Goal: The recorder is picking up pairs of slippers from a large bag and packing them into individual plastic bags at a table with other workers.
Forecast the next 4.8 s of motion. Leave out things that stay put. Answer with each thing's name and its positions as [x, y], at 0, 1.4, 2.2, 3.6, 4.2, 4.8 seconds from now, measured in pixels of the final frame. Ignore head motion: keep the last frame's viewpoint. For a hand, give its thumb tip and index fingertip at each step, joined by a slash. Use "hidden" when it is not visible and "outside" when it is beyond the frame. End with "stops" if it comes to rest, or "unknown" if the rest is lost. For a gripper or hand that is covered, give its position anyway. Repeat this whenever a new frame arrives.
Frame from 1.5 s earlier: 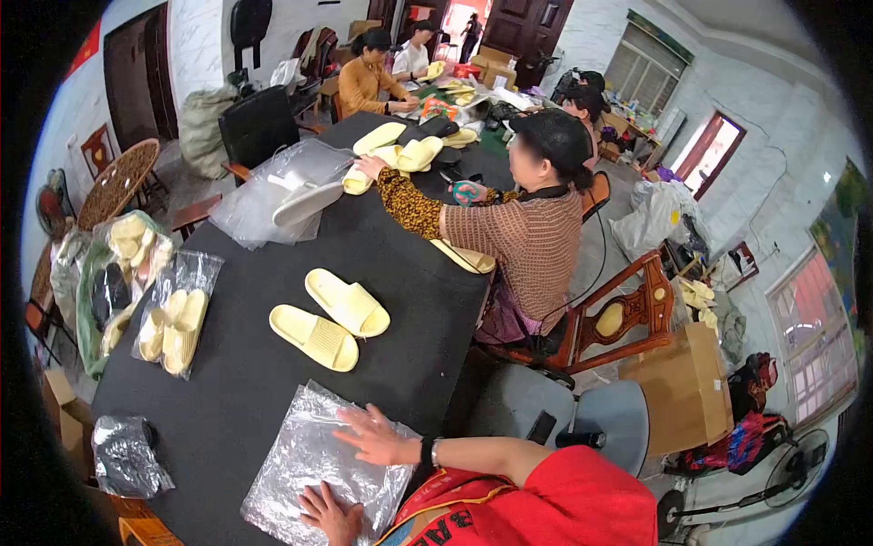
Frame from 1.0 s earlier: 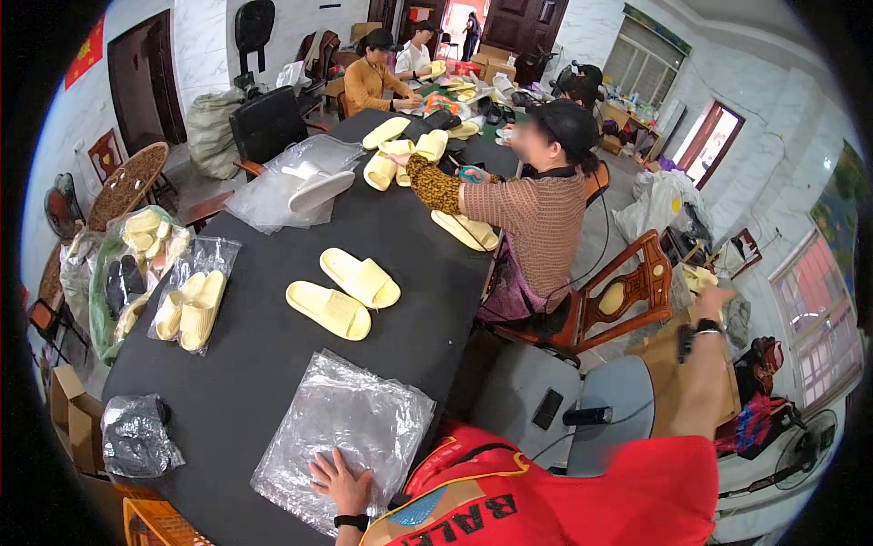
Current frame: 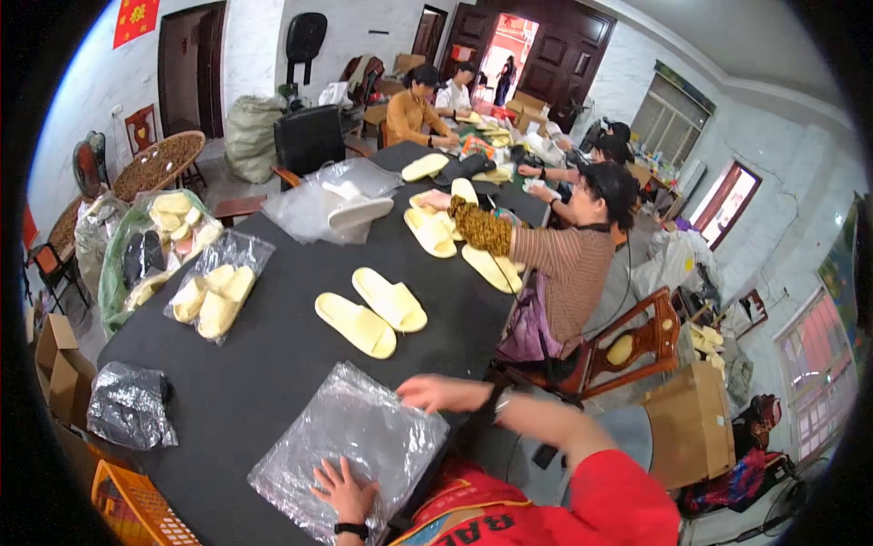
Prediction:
single clear plastic bag: [131, 405] [120, 438] [139, 412] [268, 408] [265, 403] [283, 389]
pair of black slippers: [131, 403] [121, 436] [143, 411] [274, 414] [269, 404] [290, 395]
left hand: [378, 489]/[341, 462] [145, 482]/[144, 485] [154, 447]/[155, 445] [248, 452]/[226, 468] [228, 441]/[226, 452] [214, 460]/[202, 433]
right hand: [410, 404]/[398, 397] [350, 425]/[336, 407] [368, 421]/[354, 400] [359, 382]/[352, 365] [331, 377]/[342, 386] [375, 392]/[376, 389]

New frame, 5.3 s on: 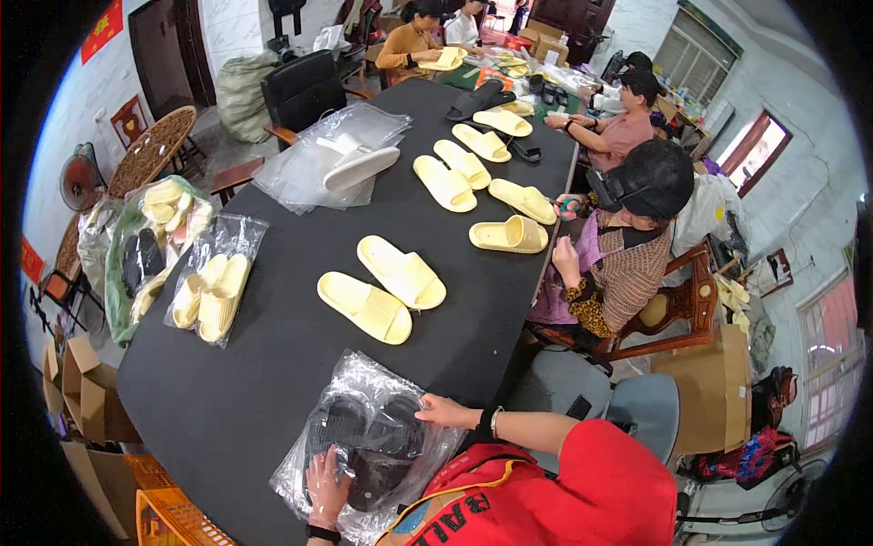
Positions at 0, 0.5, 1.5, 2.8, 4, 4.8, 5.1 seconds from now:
single clear plastic bag: [368, 437] [368, 432] [360, 424] [360, 436] [363, 448] [363, 458] [358, 460]
pair of black slippers: [363, 444] [358, 435] [270, 502] [408, 226] [438, 209] stops
left hand: [350, 476]/[332, 450] [357, 457]/[347, 433] [269, 519]/[262, 515] [368, 469]/[355, 449] [329, 514]/[328, 512] [360, 539]/[363, 539] [343, 545]/outside
right hand: [414, 413]/[423, 409] [417, 421]/[423, 414] [436, 363]/[436, 373] [454, 266]/[472, 239] [446, 408]/[450, 410] [452, 419]/[444, 409] [453, 414]/[447, 407]

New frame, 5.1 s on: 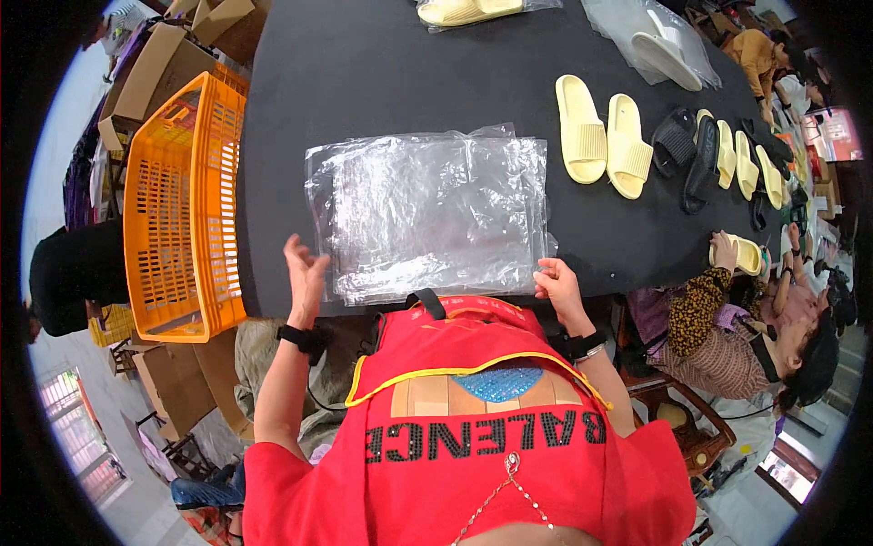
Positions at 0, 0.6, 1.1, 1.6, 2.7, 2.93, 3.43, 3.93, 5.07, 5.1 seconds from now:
stack of clear plastic bags: [434, 221] [434, 221] [434, 221] [434, 221] [441, 218] [462, 206] [451, 211] [449, 212] [441, 211] [438, 213]
left hand: [322, 254]/[305, 239] [412, 209]/[408, 178] [461, 209]/[467, 172] [428, 204]/[425, 175] [409, 165]/[414, 150] [415, 164]/[418, 154] [417, 161]/[416, 155] [426, 154]/[423, 148] [352, 262]/[341, 232] [353, 264]/[346, 234]
right hand: [537, 272]/[537, 262] [528, 267]/[531, 269] [527, 266]/[537, 249] [488, 212]/[490, 180] [486, 170]/[499, 146] [508, 176]/[537, 159] [505, 172]/[539, 158] [518, 180]/[540, 157] [509, 261]/[530, 233] [510, 261]/[528, 232]

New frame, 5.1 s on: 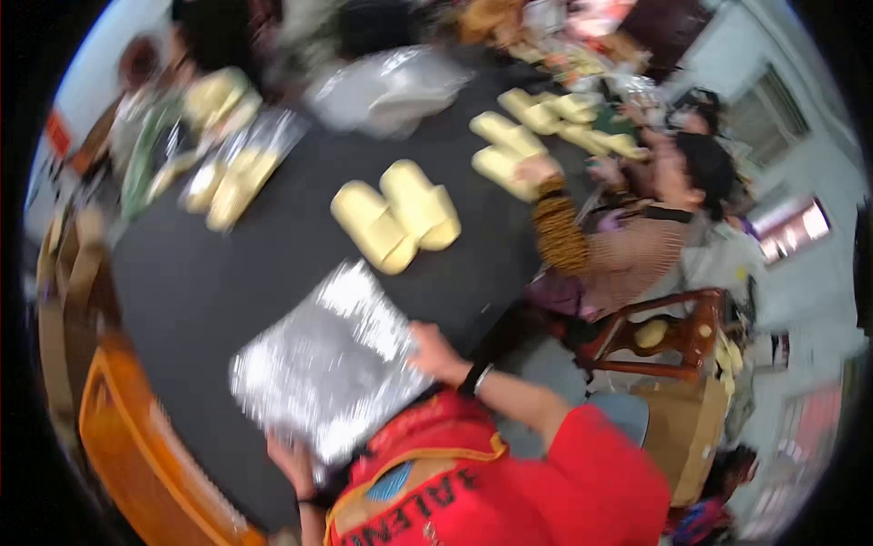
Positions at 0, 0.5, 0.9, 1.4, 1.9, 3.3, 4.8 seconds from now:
pair of pale yellow slippers: [397, 216] [397, 216] [397, 216] [397, 216] [397, 216] [396, 153] [461, 156]
left hand: [301, 442]/[281, 423] [318, 438]/[288, 421] [363, 450]/[349, 423] [362, 432]/[345, 408] [374, 429]/[349, 391] [374, 430]/[348, 397] [337, 403]/[311, 386]
right hand: [408, 360]/[405, 327] [428, 344]/[423, 314] [430, 342]/[430, 304] unknown

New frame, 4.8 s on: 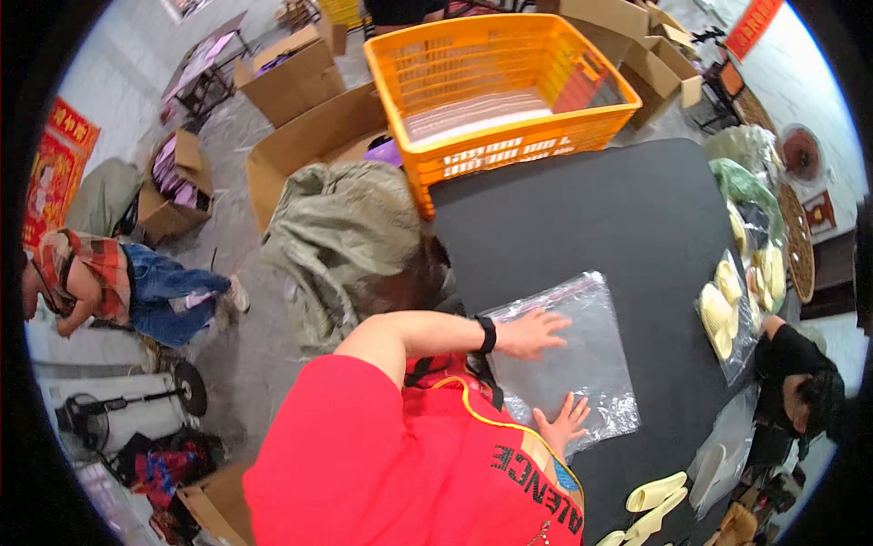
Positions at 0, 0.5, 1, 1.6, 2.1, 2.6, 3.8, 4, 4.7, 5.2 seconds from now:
left hand: [535, 357]/[563, 343] [296, 214]/[270, 199] [444, 313]/[442, 312] [439, 263]/[439, 238] [534, 427]/[548, 436] [552, 333]/[583, 326] [550, 314]/[572, 301] [547, 326]/[563, 307] [474, 299]/[483, 282] [315, 266]/[307, 251]
right hand: [533, 415]/[571, 396] [540, 417]/[579, 396] [526, 417]/[565, 399] [520, 399]/[560, 381] [534, 374]/[550, 363] [523, 395]/[558, 386] [535, 386]/[582, 372] [555, 402]/[588, 390] [535, 401]/[562, 381] [530, 399]/[556, 383]

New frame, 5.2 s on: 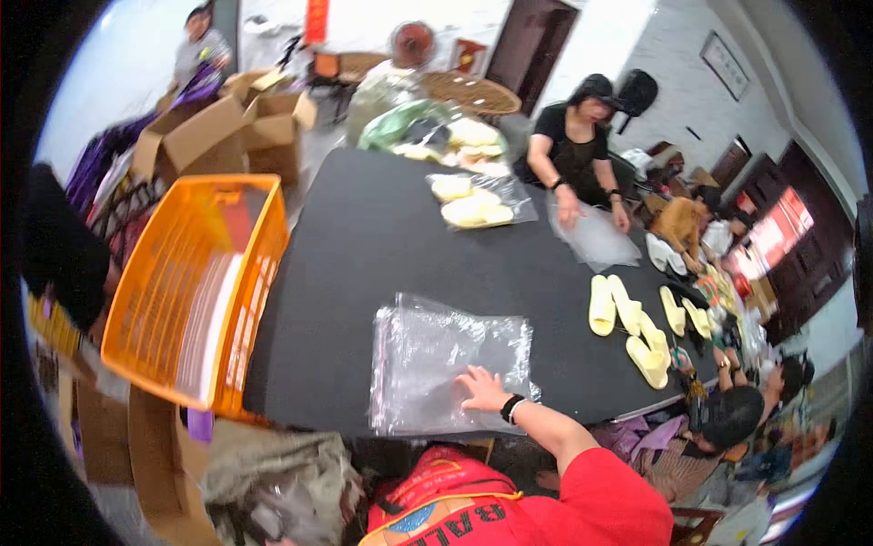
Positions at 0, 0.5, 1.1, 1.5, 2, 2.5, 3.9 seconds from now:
left hand: [279, 536]/[262, 536] [268, 530]/[251, 536] [306, 499]/[271, 496] [301, 493]/[282, 493] [304, 498]/[276, 493] [385, 408]/[376, 380] [384, 398]/[363, 387]
right hand: [465, 406]/[460, 380] [438, 398]/[444, 366] [440, 400]/[445, 365] [444, 402]/[448, 367] [448, 399]/[452, 363] [448, 402]/[444, 372] [506, 375]/[514, 351]

